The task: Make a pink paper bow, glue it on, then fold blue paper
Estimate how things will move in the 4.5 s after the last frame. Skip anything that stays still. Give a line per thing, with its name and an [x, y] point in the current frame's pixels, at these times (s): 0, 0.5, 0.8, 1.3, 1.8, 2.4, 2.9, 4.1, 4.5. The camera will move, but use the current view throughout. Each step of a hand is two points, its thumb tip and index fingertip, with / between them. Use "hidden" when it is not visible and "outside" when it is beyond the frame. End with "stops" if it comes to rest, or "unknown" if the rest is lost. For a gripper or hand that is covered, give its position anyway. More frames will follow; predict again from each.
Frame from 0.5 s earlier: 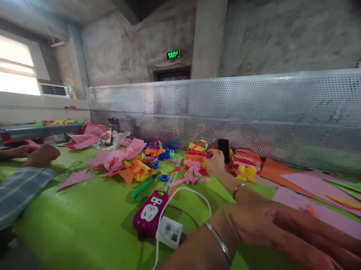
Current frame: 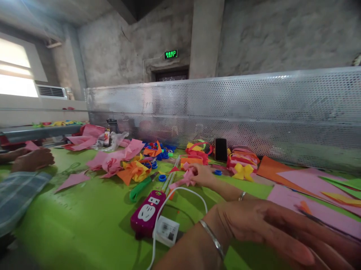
pink paper bow: [188, 177] [262, 191] [266, 208] [262, 201] [259, 200] [270, 185] [275, 180] hidden hidden
small thread snips: [316, 220] [316, 220] [316, 220] [316, 220] [316, 220] [316, 220] [316, 220] [316, 220] [335, 215]
left hand: [318, 269]/outside [261, 189]/[267, 201] [290, 213]/[273, 208] [280, 197]/[273, 201] [271, 198]/[268, 198] [274, 208]/[270, 207] [225, 173]/[228, 168] [265, 206]/[266, 198] [262, 194]/[254, 191]
right hand: [187, 171]/[186, 171] [271, 190]/[275, 193] [282, 189]/[269, 184] [277, 203]/[282, 209] [280, 203]/[279, 204] [287, 186]/[289, 192] [288, 176]/[291, 183] [273, 202]/[276, 206] [348, 222]/[341, 215]

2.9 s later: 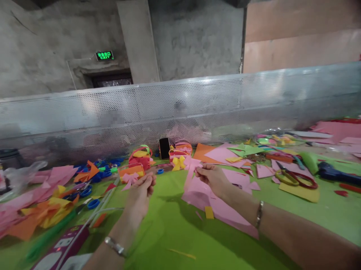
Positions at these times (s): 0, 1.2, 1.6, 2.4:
small thread snips: [236, 186] [236, 186] [223, 181] [280, 183]
left hand: [152, 180]/[153, 175] [179, 198]/[181, 189] [175, 189]/[175, 186] [188, 219]/[190, 199]
right hand: [194, 165]/[197, 170] [173, 196]/[176, 198] [229, 182]/[228, 178] [260, 230]/[248, 222]

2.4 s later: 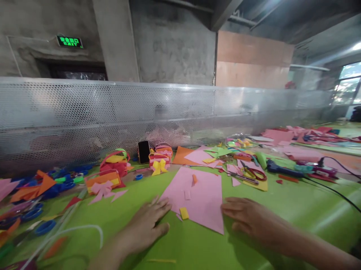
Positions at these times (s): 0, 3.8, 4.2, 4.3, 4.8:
large pink paper sheet: [196, 197] [185, 182] [169, 222] [170, 224] [99, 161]
left hand: [170, 225]/[172, 204] [142, 180]/[149, 191] unknown
right hand: [232, 224]/[223, 218] [205, 206]/[187, 199] [199, 239]/[179, 233] [201, 239]/[179, 231] [176, 218]/[170, 201]

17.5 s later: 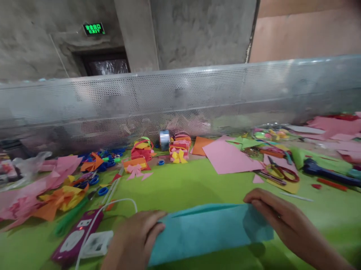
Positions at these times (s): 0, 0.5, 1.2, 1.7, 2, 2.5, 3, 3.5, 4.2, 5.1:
light blue paper sheet: [212, 231] [204, 240] [207, 236] [204, 236] [204, 238] [200, 236] [205, 227] [205, 226] [203, 222] [201, 222]
left hand: [161, 221]/[166, 220] [159, 220]/[161, 229] [160, 221]/[163, 234] [165, 220]/[166, 228] [166, 218]/[165, 225] [164, 219]/[166, 224] [178, 215]/[178, 223] [188, 219]/[186, 208] [182, 220]/[187, 203] [188, 222]/[188, 209]
right hand: [252, 200]/[245, 205] [242, 204]/[242, 214] [234, 200]/[226, 206] [232, 201]/[232, 208] [232, 201]/[231, 207] [234, 202]/[231, 209] [230, 200]/[229, 207] [231, 197]/[229, 204] [190, 262]/[190, 221] [196, 238]/[195, 197]

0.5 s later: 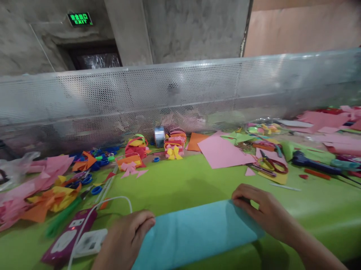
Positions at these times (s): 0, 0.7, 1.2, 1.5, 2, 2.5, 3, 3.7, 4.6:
light blue paper sheet: [197, 234] [200, 230] [199, 230] [198, 232] [194, 230] [199, 222] [199, 220] [197, 217] [196, 217]
left hand: [152, 218]/[155, 226] [154, 218]/[157, 231] [159, 217]/[161, 225] [161, 214]/[160, 222] [159, 216]/[161, 221] [173, 211]/[173, 219] [183, 215]/[181, 204] [177, 216]/[182, 200] [183, 218]/[183, 205]
right hand: [234, 198]/[234, 207] [227, 194]/[219, 200] [225, 195]/[225, 202] [226, 195]/[224, 200] [227, 195]/[224, 202] [224, 194]/[222, 201] [224, 191]/[223, 198] [185, 256]/[184, 216] [189, 233]/[187, 193]

